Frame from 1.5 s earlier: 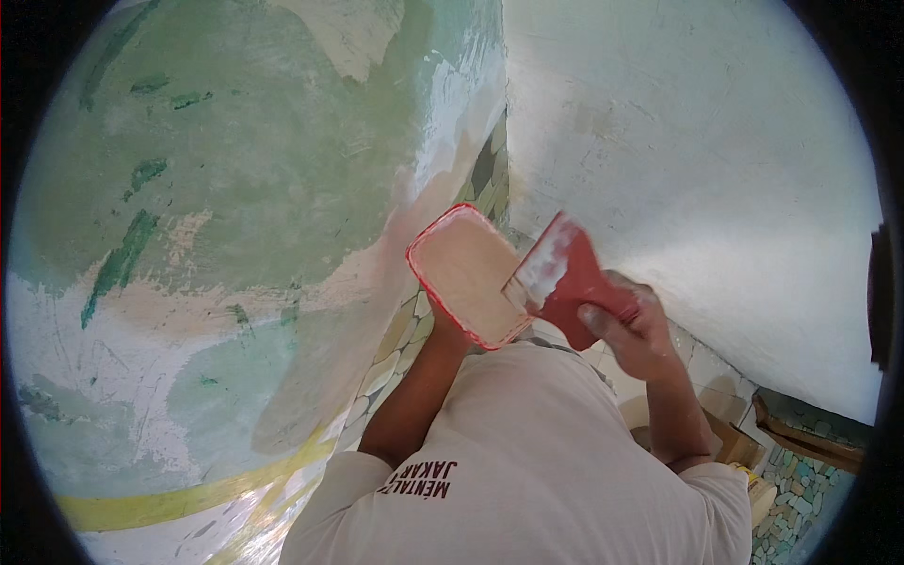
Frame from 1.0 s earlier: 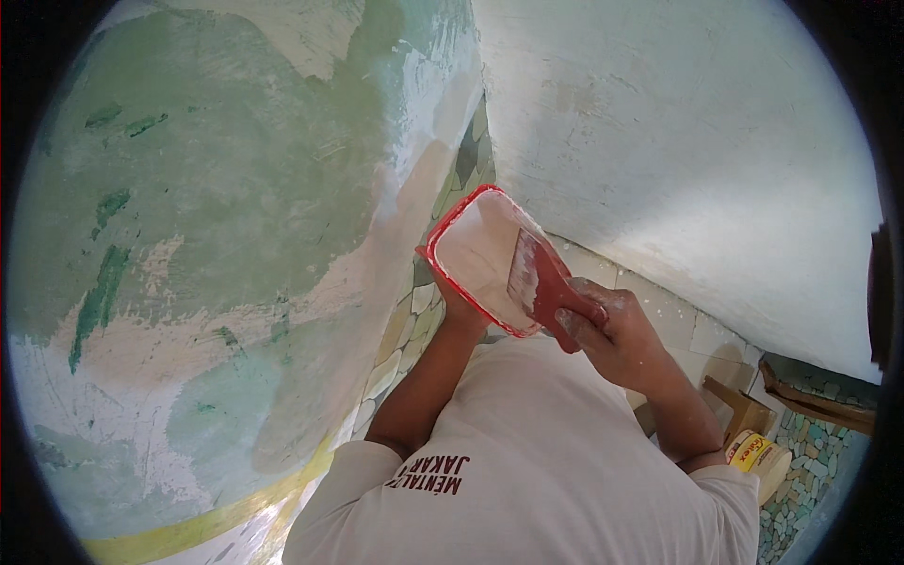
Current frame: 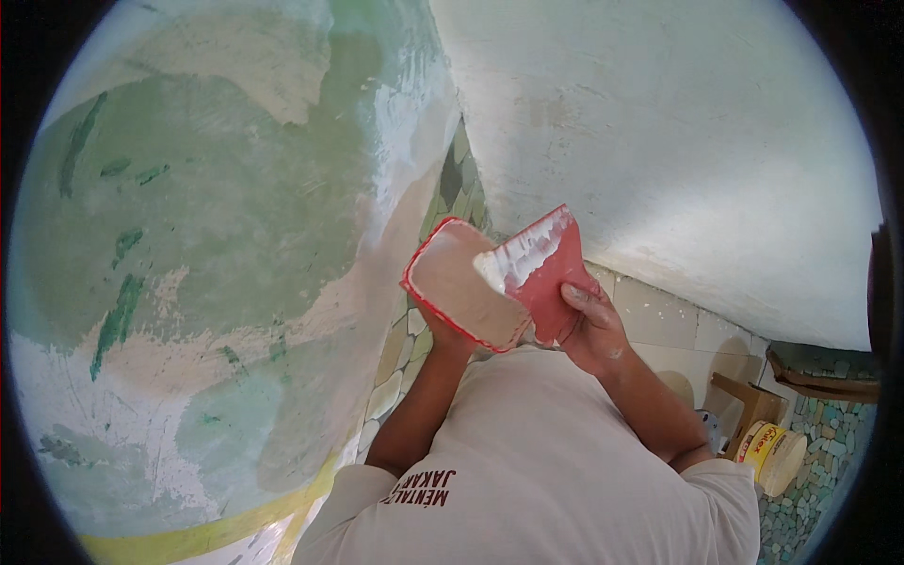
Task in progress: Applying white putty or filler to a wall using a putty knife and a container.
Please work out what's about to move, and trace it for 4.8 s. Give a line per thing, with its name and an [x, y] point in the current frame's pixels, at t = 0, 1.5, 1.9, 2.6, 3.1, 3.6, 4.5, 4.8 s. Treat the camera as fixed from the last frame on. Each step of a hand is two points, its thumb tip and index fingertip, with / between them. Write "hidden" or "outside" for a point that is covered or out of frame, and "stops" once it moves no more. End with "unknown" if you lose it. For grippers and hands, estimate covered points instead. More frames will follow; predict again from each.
red rectangular putty tub: [463, 285] hidden hidden [426, 324] [426, 322] [433, 319] [455, 307] [447, 320]
red plastic putty knife: [542, 271] [547, 116] [548, 128] [557, 107] [564, 98] [580, 90] [564, 181] [550, 143]
right hand: [571, 285]/[551, 267] [560, 116]/[547, 110] [559, 123]/[550, 117] [563, 110]/[555, 102] [571, 103]/[560, 95] [591, 99]/[575, 89] [570, 178]/[560, 170] [558, 139]/[546, 131]

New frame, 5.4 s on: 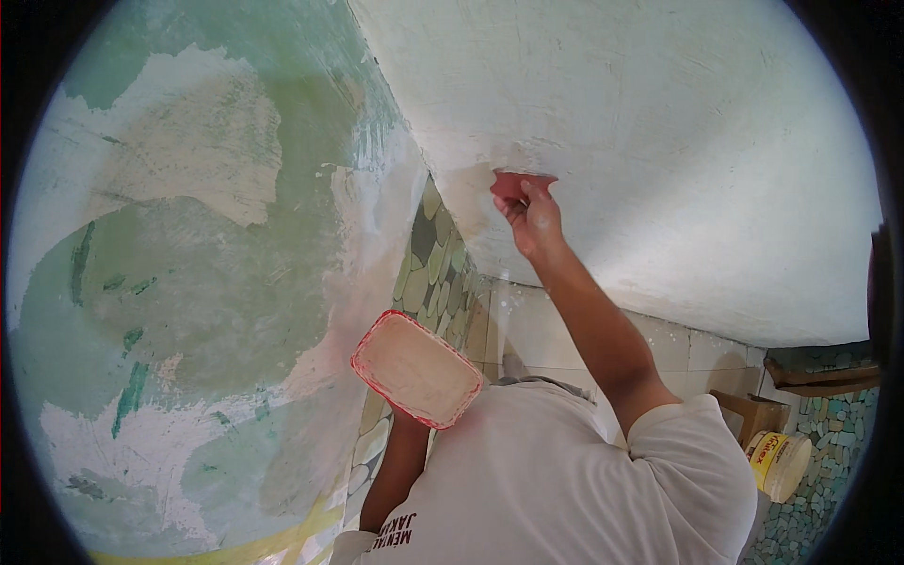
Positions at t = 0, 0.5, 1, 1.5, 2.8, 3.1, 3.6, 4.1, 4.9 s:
red rectangular putty tub: [417, 370] [417, 368] [417, 371] [426, 356] [455, 338] stops
red plastic putty knife: [521, 185] [527, 186] [535, 182] [542, 201] [508, 346] [507, 349] [508, 365] [507, 372] [518, 338]
left hand: [383, 364]/[418, 335] [383, 361]/[418, 334] [382, 364]/[413, 335] [382, 357]/[410, 324] [378, 333]/[428, 292] [377, 336]/[424, 293] [381, 333]/[425, 293] [385, 336]/[430, 291] [387, 345]/[425, 298]
right hand: [526, 187]/[517, 179] [532, 189]/[526, 181] [543, 182]/[533, 175] [561, 214]/[546, 198] [527, 367]/[521, 362] [529, 372]/[521, 365] [527, 385]/[517, 378] [521, 394]/[511, 385] [544, 354]/[531, 341]

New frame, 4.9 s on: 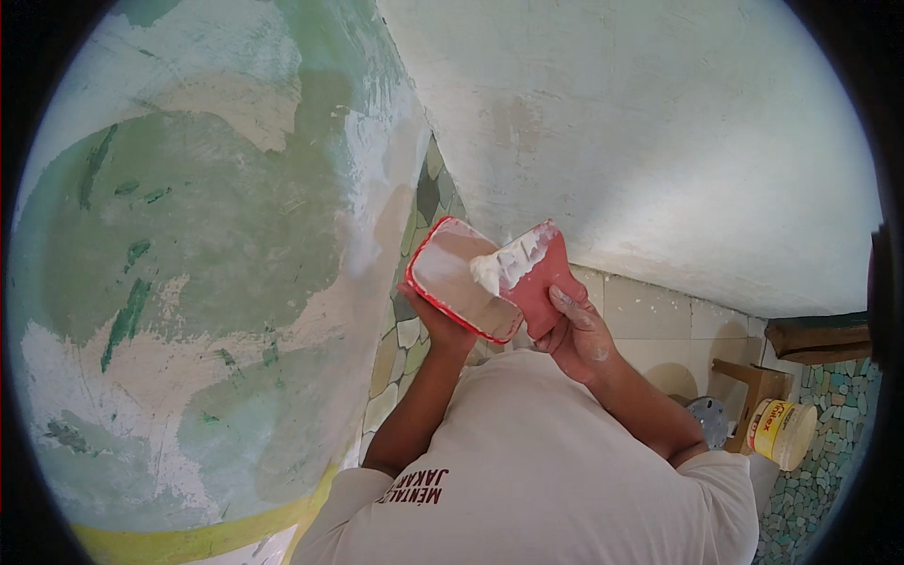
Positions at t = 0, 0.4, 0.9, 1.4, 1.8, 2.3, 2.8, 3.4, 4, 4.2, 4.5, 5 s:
red rectangular putty tub: [462, 281] [446, 300] [428, 332] [429, 327] [424, 328] [424, 329] [423, 324] hidden hidden hidden hidden hidden
red plastic putty knife: [531, 275] [559, 225] [539, 151] [532, 177] [529, 141] [530, 141] [535, 151] [525, 185] [527, 179] [529, 171] [525, 185] [517, 161]
left hand: [398, 291]/[434, 246] [383, 309]/[412, 270] [384, 326]/[409, 290] [386, 328]/[408, 292] [385, 330]/[405, 294] stops
right hand: [558, 289]/[544, 279] [567, 236]/[561, 228] [550, 145]/[539, 142] [533, 174]/[525, 171] [536, 138]/[528, 135] [540, 134]/[524, 131] [538, 147]/[529, 143] [524, 183]/[522, 181] [527, 175]/[526, 172] [528, 167]/[527, 165] [526, 178]/[524, 176] [523, 154]/[518, 150]

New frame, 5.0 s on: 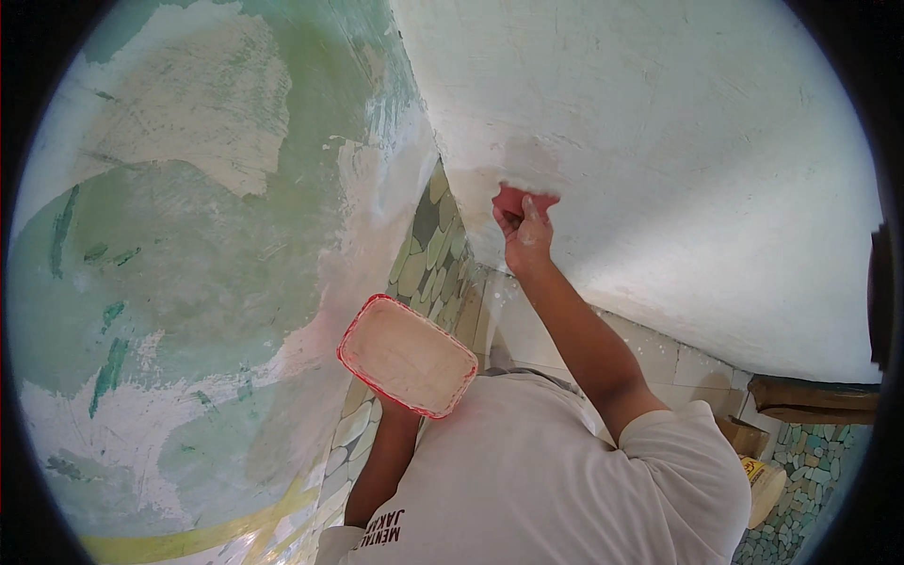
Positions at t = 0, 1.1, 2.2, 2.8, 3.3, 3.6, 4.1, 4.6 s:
red rectangular putty tub: hidden [421, 357] [419, 393] [415, 414] [421, 389] [419, 383] [417, 373] [407, 383]
red plastic putty knife: [521, 201] [538, 176] [548, 320] [525, 189] [555, 127] [523, 269] [455, 418] [439, 416]
right hand: [530, 194]/[525, 188] [548, 169]/[534, 164] [549, 318]/[543, 313] [529, 182]/[514, 178] [563, 125]/[545, 119] [545, 289]/[537, 258] [473, 446]/[467, 436] [454, 445]/[448, 429]

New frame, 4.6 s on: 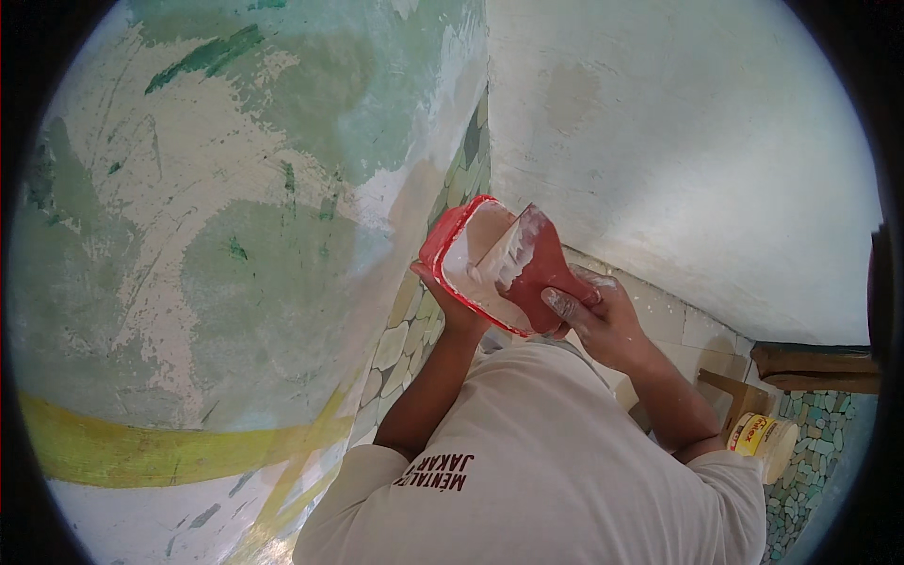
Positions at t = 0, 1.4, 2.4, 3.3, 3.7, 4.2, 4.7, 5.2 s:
red rectangular putty tub: [475, 264] [461, 262] [487, 254] [492, 259] [486, 265] [485, 267] [484, 272] [476, 322]
red plastic putty knife: [531, 267] [506, 267] [612, 144] [591, 97] [647, 87] [615, 62] [598, 170] [534, 259]
left hand: [423, 266]/[452, 226] [417, 270]/[462, 222] [435, 246]/[460, 218] [446, 244]/[468, 221] [438, 254]/[461, 228] [438, 253]/[463, 228] [434, 255]/[456, 225] [462, 297]/[496, 287]
right hand: [550, 297]/[538, 285] [537, 288]/[522, 280] [631, 138]/[617, 133] [609, 80]/[595, 74] [661, 79]/[647, 67] [633, 51]/[618, 40] [610, 107]/[602, 94] [620, 325]/[619, 314]

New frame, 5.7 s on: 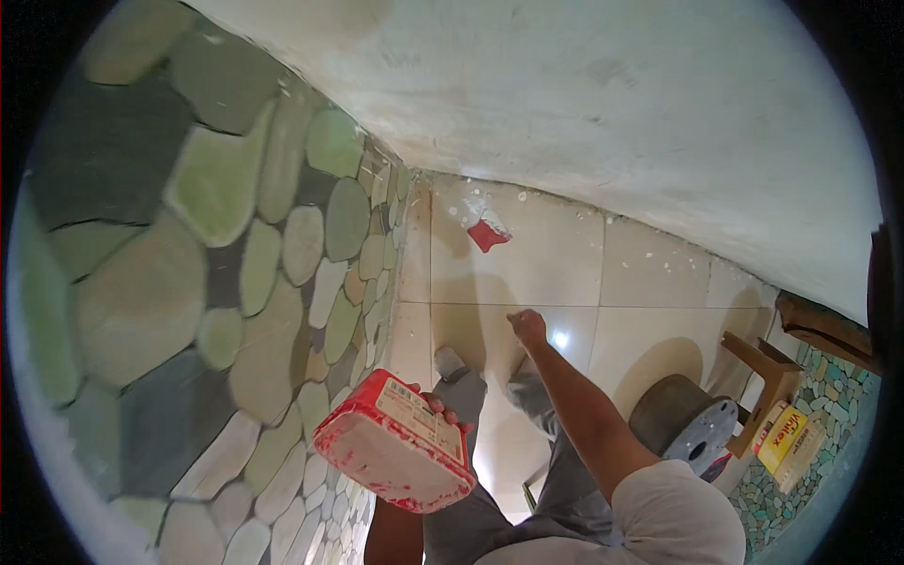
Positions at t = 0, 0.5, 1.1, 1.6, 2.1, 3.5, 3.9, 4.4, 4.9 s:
red rectangular putty tub: [395, 444] [381, 369] [400, 370] [407, 377] [434, 315] [432, 459] outside outside outside
red plastic putty knife: [487, 234] [488, 232] [496, 234] [522, 222] [529, 271] [676, 17] hidden hidden hidden
left hand: [378, 423]/[417, 388] [370, 354]/[390, 326] [386, 361]/[412, 334] [390, 358]/[416, 337] [397, 315]/[423, 293] [372, 439]/[426, 416] outside unknown
right hand: [512, 317]/[518, 316] [477, 244]/[473, 231] [475, 243]/[472, 228] [528, 212]/[532, 207] [553, 273]/[539, 252] unknown

